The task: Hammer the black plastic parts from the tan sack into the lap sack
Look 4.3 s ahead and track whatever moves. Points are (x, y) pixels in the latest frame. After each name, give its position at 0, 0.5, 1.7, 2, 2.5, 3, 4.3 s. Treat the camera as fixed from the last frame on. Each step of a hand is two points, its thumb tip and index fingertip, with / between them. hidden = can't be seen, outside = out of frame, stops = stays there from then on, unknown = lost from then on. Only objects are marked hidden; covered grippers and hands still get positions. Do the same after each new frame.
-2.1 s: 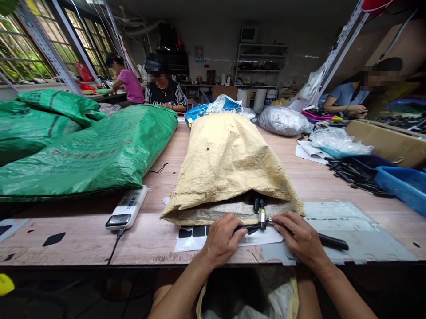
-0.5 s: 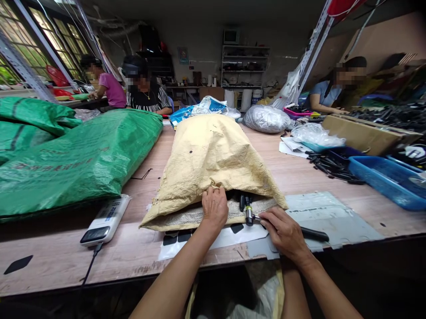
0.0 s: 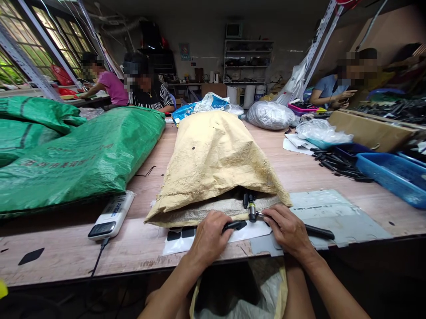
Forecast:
small hammer with black handle: (289, 224) (259, 227) (283, 226) (284, 225) (287, 226) (288, 225) (265, 230)
black plastic part: (231, 226) (231, 228) (230, 228) (228, 223) (253, 303) hidden hidden
left hand: (230, 228)/(233, 224) (230, 234)/(233, 228) (230, 236)/(233, 228) (230, 225)/(233, 226) (247, 310)/(251, 296) (248, 233)/(250, 237) (228, 234)/(228, 229)
right hand: (267, 218)/(262, 213) (260, 227)/(251, 219) (263, 219)/(257, 214) (263, 220)/(257, 215) (263, 219)/(258, 214) (263, 219)/(258, 215) (262, 234)/(251, 221)

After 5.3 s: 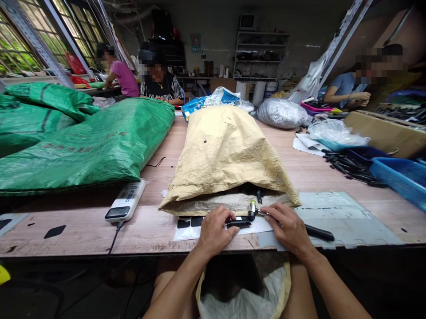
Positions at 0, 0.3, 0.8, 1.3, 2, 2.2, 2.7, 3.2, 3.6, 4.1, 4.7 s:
small hammer with black handle: (290, 224) (290, 223) (290, 225) (290, 227) (282, 225) (277, 225) (263, 229) (292, 218) stops
black plastic part: (238, 221) (250, 282) hidden hidden hidden hidden hidden hidden hidden hidden hidden
black plastic part: hidden hidden hidden hidden (237, 223) (236, 223) (232, 223) (233, 223) (256, 287) hidden hidden
left hand: (235, 227)/(235, 221) (245, 290)/(248, 280) (255, 239)/(253, 247) (258, 197)/(253, 196) (234, 228)/(235, 222) (235, 228)/(237, 222) (236, 228)/(239, 222) (230, 227)/(233, 222) (256, 294)/(255, 286) (253, 272)/(257, 270) (216, 192)/(220, 190)
right hand: (268, 215)/(261, 210) (268, 216)/(261, 210) (270, 219)/(262, 213) (270, 222)/(263, 216) (270, 219)/(263, 210) (271, 223)/(264, 212) (260, 231)/(248, 220) (270, 209)/(264, 204) stops

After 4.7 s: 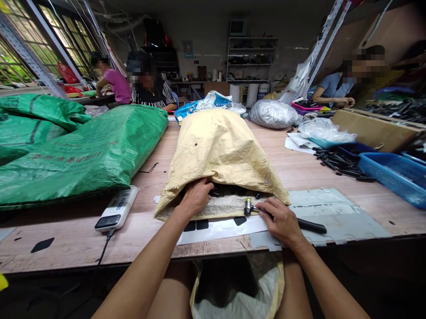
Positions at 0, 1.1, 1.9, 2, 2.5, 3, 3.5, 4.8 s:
small hammer with black handle: (284, 219) (263, 223) (254, 230) (265, 219) (285, 223) (285, 224) (287, 225) (283, 224)
black plastic part: hidden (233, 223) (230, 224) (233, 222) (235, 216) (256, 263) hidden hidden
left hand: (209, 195)/(213, 193) (233, 230)/(232, 222) (235, 231)/(231, 223) (234, 231)/(231, 223) (232, 219)/(235, 219) (246, 268)/(254, 257) (236, 308)/(237, 303) (229, 228)/(231, 221)
right hand: (263, 211)/(256, 207) (262, 222)/(253, 212) (252, 226)/(242, 218) (259, 217)/(251, 209) (263, 213)/(258, 208) stops

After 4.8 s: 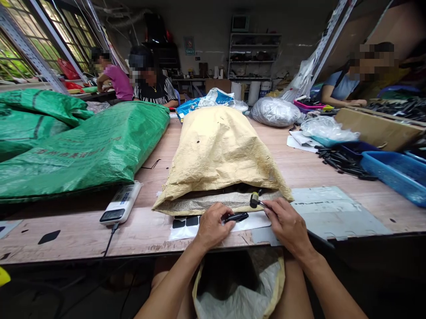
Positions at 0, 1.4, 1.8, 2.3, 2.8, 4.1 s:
small hammer with black handle: (285, 220) (285, 219) (285, 218) (286, 218) (289, 219) (258, 228)
black plastic part: (261, 191) (261, 191) (261, 191) (261, 191) (260, 190) (231, 218)
left hand: (232, 223)/(234, 217) (226, 225)/(232, 216) (232, 220)/(233, 216) (219, 279)/(226, 267) (261, 193)/(256, 197) (232, 222)/(232, 217)
right hand: (267, 209)/(262, 202) (263, 207)/(258, 203) (262, 208)/(258, 203) (263, 209)/(258, 204) (264, 213)/(258, 209) (255, 226)/(245, 214)

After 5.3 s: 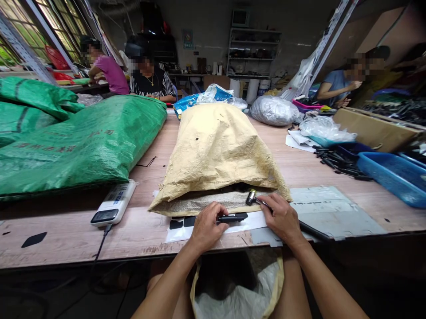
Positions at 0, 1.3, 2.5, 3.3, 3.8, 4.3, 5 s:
small hammer with black handle: (286, 217) (286, 216) (272, 223) (257, 226) (287, 220) stops
black plastic part: hidden hidden (233, 218) (230, 219) (232, 218) (260, 280) hidden
left hand: (224, 223)/(227, 217) (223, 184)/(220, 181) (231, 224)/(234, 218) (231, 223)/(232, 218) (227, 224)/(230, 218) (255, 286)/(261, 277) (231, 199)/(232, 204)
right hand: (264, 204)/(258, 198) (264, 204)/(258, 199) (264, 218)/(256, 210) (251, 220)/(243, 213) (266, 206)/(261, 201) stops

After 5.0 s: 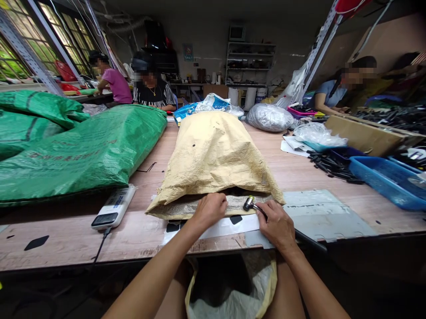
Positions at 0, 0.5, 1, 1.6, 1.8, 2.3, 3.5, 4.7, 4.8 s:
small hammer with black handle: (281, 223) (282, 225) (283, 225) (282, 226) (265, 228) (254, 230) (278, 224) stops
black plastic part: hidden hidden hidden (229, 220) (228, 221) (227, 222) (235, 240) hidden hidden
left hand: (226, 203)/(226, 208) (234, 181)/(231, 177) (229, 191)/(229, 188) (229, 224)/(231, 218) (228, 226)/(230, 220) (228, 226)/(230, 221) (236, 245)/(241, 243) (226, 187)/(227, 188) (225, 187)/(226, 186)
right hand: (259, 210)/(256, 205) (259, 210)/(256, 205) (260, 210)/(256, 205) (263, 212)/(261, 209) (258, 223)/(252, 217) (249, 228)/(240, 216) (257, 211)/(254, 206) stops

